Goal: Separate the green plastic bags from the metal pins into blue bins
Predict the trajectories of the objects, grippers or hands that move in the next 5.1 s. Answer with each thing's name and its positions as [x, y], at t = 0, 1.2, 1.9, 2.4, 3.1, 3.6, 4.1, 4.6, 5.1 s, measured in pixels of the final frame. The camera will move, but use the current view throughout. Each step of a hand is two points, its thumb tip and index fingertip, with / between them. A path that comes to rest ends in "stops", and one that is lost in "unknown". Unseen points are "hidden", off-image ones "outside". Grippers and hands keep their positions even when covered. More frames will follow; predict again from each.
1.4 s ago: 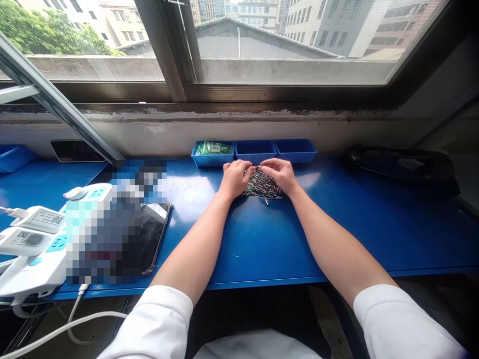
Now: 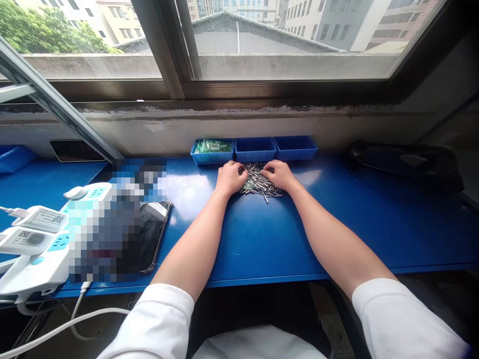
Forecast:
metal pin: hidden [256, 164] [292, 140] hidden hidden hidden hidden hidden hidden
metal pin: hidden hidden hidden hidden hidden [257, 164] [255, 165] [271, 147] hidden
left hand: [246, 171]/[245, 169] [249, 166]/[253, 166] [239, 164]/[240, 158] [245, 170]/[247, 167] [249, 171]/[251, 168] [259, 172]/[258, 164] [254, 168]/[256, 170] [246, 165]/[245, 158] [247, 168]/[247, 163]
right hand: [261, 172]/[262, 173] [257, 163]/[259, 164] [281, 158]/[289, 143] [273, 163]/[274, 154] [259, 168]/[258, 168] [260, 163]/[258, 163] [258, 167]/[257, 164] [268, 160]/[271, 146] [263, 166]/[272, 147]

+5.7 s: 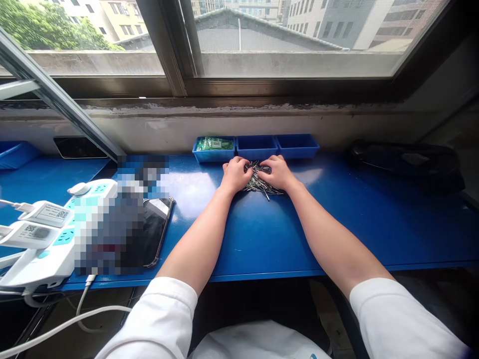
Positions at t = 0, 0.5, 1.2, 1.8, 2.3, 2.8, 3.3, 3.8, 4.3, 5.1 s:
metal pin: hidden hidden [259, 163] [295, 138] hidden hidden hidden hidden hidden hidden
metal pin: hidden hidden hidden hidden hidden hidden hidden [252, 164] [254, 162] [304, 138]
right hand: [260, 171]/[259, 167] [258, 172]/[257, 173] [261, 162]/[262, 162] [291, 154]/[294, 142] [286, 161]/[293, 145] [257, 176]/[255, 173] [258, 174]/[257, 176] [254, 171]/[252, 170] [256, 167]/[256, 165] [297, 151]/[299, 143]

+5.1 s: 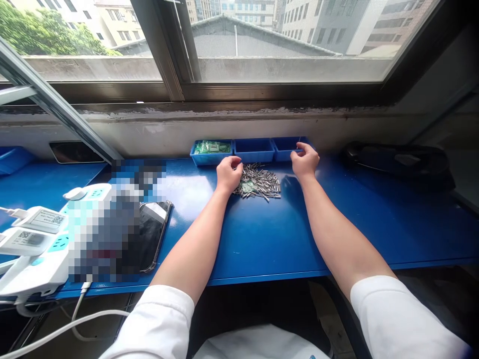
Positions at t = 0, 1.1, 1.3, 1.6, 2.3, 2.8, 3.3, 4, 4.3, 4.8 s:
metal pin: hidden hidden hidden [256, 165] [264, 152] [273, 143] hidden hidden hidden hidden
metal pin: hidden hidden hidden hidden hidden hidden hidden [257, 166] [256, 166] [281, 143]
left hand: [241, 165]/[241, 162] [246, 171]/[246, 170] [245, 170]/[247, 168] [253, 170]/[256, 167] [247, 163]/[247, 158] [248, 165]/[247, 166] [248, 168]/[247, 167] [252, 169]/[253, 167] [252, 168]/[253, 170] [244, 166]/[241, 158]
right hand: [293, 153]/[295, 145] [256, 174]/[254, 174] [256, 170]/[255, 172] [258, 161]/[256, 165] [266, 158]/[264, 153] [264, 166]/[270, 147] [258, 173]/[258, 167] [262, 164]/[260, 168] [262, 164]/[259, 164] [281, 156]/[281, 147]

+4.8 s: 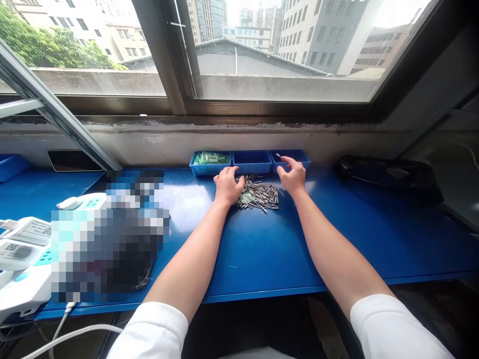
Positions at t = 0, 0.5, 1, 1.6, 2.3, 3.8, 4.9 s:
left hand: [243, 177]/[240, 169] [242, 181]/[243, 179] [244, 183]/[246, 181] [244, 182]/[246, 180] [250, 179]/[253, 178] [240, 181]/[241, 178] [241, 181]/[242, 180]
right hand: [279, 168]/[279, 159] [278, 173]/[280, 159] [267, 180]/[258, 179] [265, 180]/[262, 182] [257, 171]/[257, 180] [288, 175]/[289, 167] [284, 177]/[285, 171]

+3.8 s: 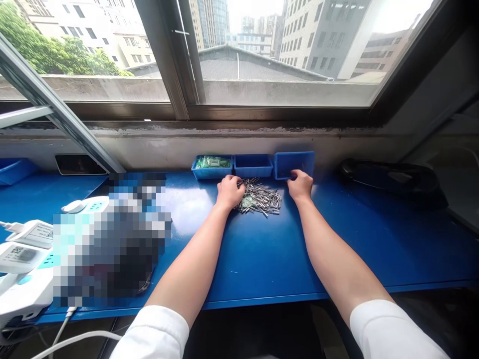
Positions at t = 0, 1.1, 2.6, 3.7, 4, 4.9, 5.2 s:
metal pin: hidden hidden [264, 177] [279, 159] hidden hidden hidden
left hand: [242, 184]/[242, 182] [243, 184]/[243, 183] [250, 184]/[251, 178] [239, 179]/[236, 173] [241, 182]/[238, 177] [250, 187]/[249, 181] [253, 187]/[255, 185]
right hand: [289, 179]/[290, 171] [285, 181]/[286, 174] [265, 178]/[266, 182] [276, 174]/[279, 163] [278, 178]/[284, 160] [257, 186]/[255, 188] [257, 183]/[257, 187]

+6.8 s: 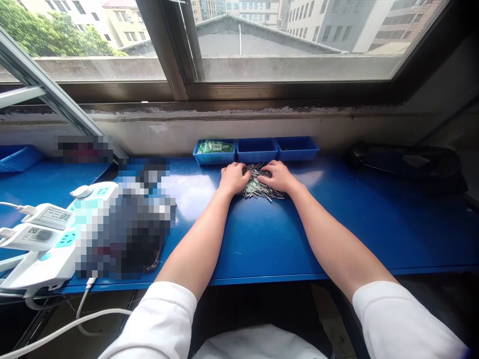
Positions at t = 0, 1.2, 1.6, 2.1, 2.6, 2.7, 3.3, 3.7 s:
metal pin: hidden hidden [259, 167] [255, 167] [269, 146] [271, 143] hidden hidden
left hand: [249, 170]/[248, 168] [252, 171]/[254, 169] [260, 174]/[262, 169] [254, 171]/[256, 160] [248, 165]/[244, 156] [247, 166]/[245, 158] [249, 169]/[249, 165] [250, 171]/[253, 170]
right hand: [259, 176]/[260, 171] [262, 172]/[260, 174] [259, 168]/[258, 171] [258, 170]/[257, 170] [267, 162]/[269, 149] [266, 165]/[270, 147] [263, 167]/[264, 165] [259, 174]/[258, 176]

